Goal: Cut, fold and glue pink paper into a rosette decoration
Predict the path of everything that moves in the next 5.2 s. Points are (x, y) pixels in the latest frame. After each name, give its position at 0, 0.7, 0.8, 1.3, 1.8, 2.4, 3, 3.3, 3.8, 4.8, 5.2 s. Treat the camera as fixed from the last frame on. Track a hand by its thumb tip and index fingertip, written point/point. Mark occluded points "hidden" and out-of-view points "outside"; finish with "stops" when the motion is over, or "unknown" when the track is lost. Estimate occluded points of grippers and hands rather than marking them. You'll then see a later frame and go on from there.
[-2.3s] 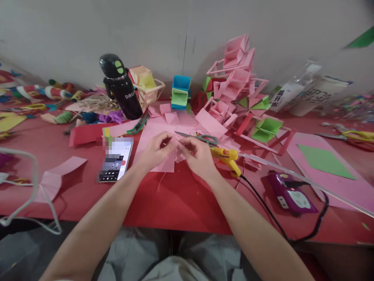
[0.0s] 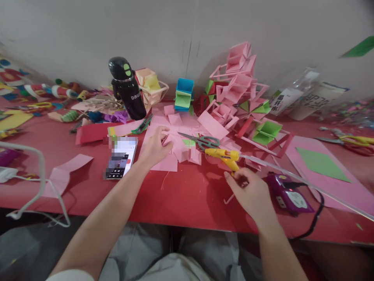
yellow hot glue gun: (226, 157) (217, 144) (212, 146) (208, 148) (208, 148) (215, 150) (233, 158) (235, 159) (238, 160) stops
small folded pink paper piece: (195, 156) (195, 156) (195, 156) (195, 156) (195, 156) (195, 156) (195, 156) (195, 156) (195, 156) (186, 162) (182, 164)
left hand: (172, 144)/(171, 133) (175, 146)/(178, 134) (176, 147)/(180, 135) (177, 148)/(180, 140) (177, 146)/(178, 138) (173, 140)/(172, 132) (174, 141)/(173, 133) stops
right hand: (225, 173)/(233, 179) (207, 150)/(206, 146) (203, 152)/(201, 147) (202, 155)/(199, 152) (203, 156)/(199, 153) (208, 157)/(206, 156) (226, 163)/(231, 166) (227, 165)/(233, 163) (243, 183)/(248, 181) (181, 155)/(189, 153) (180, 158)/(181, 155)

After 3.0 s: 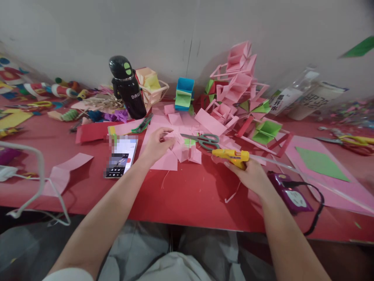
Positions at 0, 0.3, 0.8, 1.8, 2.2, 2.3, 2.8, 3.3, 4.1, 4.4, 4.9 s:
pink folded paper rosette: (178, 146) (179, 146) (179, 147) (175, 142) (175, 143) (175, 143) (179, 144) (181, 145) (184, 143) stops
small folded pink paper piece: (195, 155) (195, 155) (195, 155) (186, 160) (182, 163) (180, 160) (184, 150) (184, 150) hidden hidden hidden
left hand: (174, 140)/(173, 132) (175, 140)/(174, 132) (175, 141)/(175, 133) (172, 139)/(172, 132) (174, 141)/(174, 134) (174, 141)/(174, 134) (172, 141)/(173, 133) (179, 139)/(177, 132) (175, 150)/(183, 132) (183, 149)/(186, 134) (182, 145)/(185, 133)
right hand: (226, 162)/(231, 164) (227, 164)/(233, 162) (243, 182)/(247, 180) (182, 154)/(189, 152) (180, 157)/(182, 153) (181, 156)/(179, 151) (190, 147)/(191, 144) (189, 143)/(189, 143) (194, 138)/(194, 140) (196, 138)/(196, 140) (195, 140)/(192, 136)

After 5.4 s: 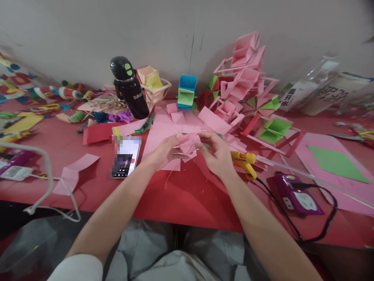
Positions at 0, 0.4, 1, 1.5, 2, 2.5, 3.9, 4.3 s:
left hand: (184, 136)/(190, 141) (187, 141)/(190, 145) (188, 142)/(196, 147) (186, 136)/(195, 147) (188, 135)/(194, 147) (193, 144)/(193, 148) (188, 147)/(188, 143) (187, 145)/(185, 145)
right hand: (197, 143)/(196, 136) (197, 145)/(194, 133) (195, 146)/(191, 138) (197, 146)/(196, 144) (196, 145)/(193, 143) (194, 147)/(194, 141) (191, 151)/(194, 147) (191, 151)/(194, 148)

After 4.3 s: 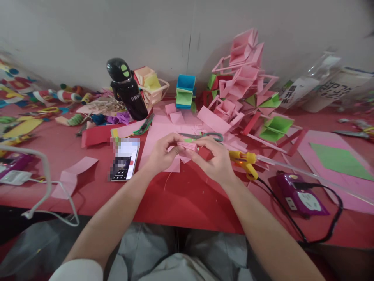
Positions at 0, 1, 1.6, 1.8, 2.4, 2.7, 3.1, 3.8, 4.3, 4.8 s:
pink folded paper rosette: (186, 149) (182, 146) (174, 142) (177, 143) (177, 142) (178, 143) (180, 148) (181, 148) (182, 149) (180, 152)
yellow hot glue gun: (244, 159) (244, 159) (244, 159) (244, 159) (244, 159) (244, 159) (244, 159) (244, 159) (230, 153) (209, 150)
small folded pink paper piece: (174, 113) (174, 113) (174, 113) (174, 113) (174, 113) (172, 114) (171, 106) (192, 140) stops
left hand: (185, 146)/(183, 146) (178, 139)/(176, 140) (173, 135)/(171, 136) (175, 138)/(173, 139) (171, 135)/(169, 135) (171, 137)/(173, 138) (171, 141)/(175, 140) (178, 151)/(177, 144) (180, 155)/(180, 143) (182, 157)/(179, 144)
right hand: (189, 152)/(192, 149) (201, 140)/(201, 150) (195, 142)/(195, 152) (190, 145)/(189, 129) (174, 103)/(169, 105) (169, 112)/(167, 110) (177, 107)/(172, 109) (245, 177)/(258, 171) (222, 161)/(222, 158) (203, 157)/(201, 158)

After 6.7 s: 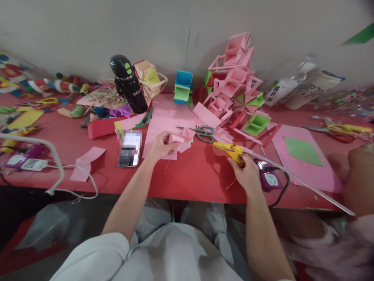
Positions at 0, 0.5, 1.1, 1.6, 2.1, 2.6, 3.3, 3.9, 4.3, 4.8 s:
small folded pink paper piece: (189, 134) (189, 134) (189, 127) (180, 134) hidden hidden hidden hidden hidden hidden
left hand: (180, 144)/(175, 138) (177, 142)/(174, 135) (176, 140)/(174, 131) (178, 141)/(179, 135) (177, 142)/(177, 135) (172, 141)/(174, 129) (175, 138)/(176, 130) (185, 138)/(184, 141) (188, 139)/(186, 142) (185, 139)/(185, 141)
right hand: (229, 158)/(235, 154) (230, 168)/(232, 164) (195, 131)/(193, 129) (187, 136)/(182, 135) (182, 143)/(175, 139) (184, 140)/(180, 136) (180, 141)/(181, 135) (183, 143)/(184, 142) (183, 144)/(182, 140) (182, 144)/(181, 139)

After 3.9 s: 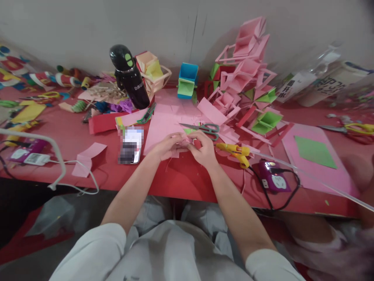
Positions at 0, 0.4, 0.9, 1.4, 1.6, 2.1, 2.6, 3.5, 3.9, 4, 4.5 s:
left hand: (187, 136)/(186, 139) (191, 137)/(189, 140) (188, 137)/(188, 139) (188, 140)/(188, 141) (188, 138)/(189, 140) (187, 136)/(188, 140) (187, 134)/(189, 140) (183, 134)/(180, 134) (187, 140)/(186, 138) (187, 139)/(185, 138) (186, 135)/(184, 136)

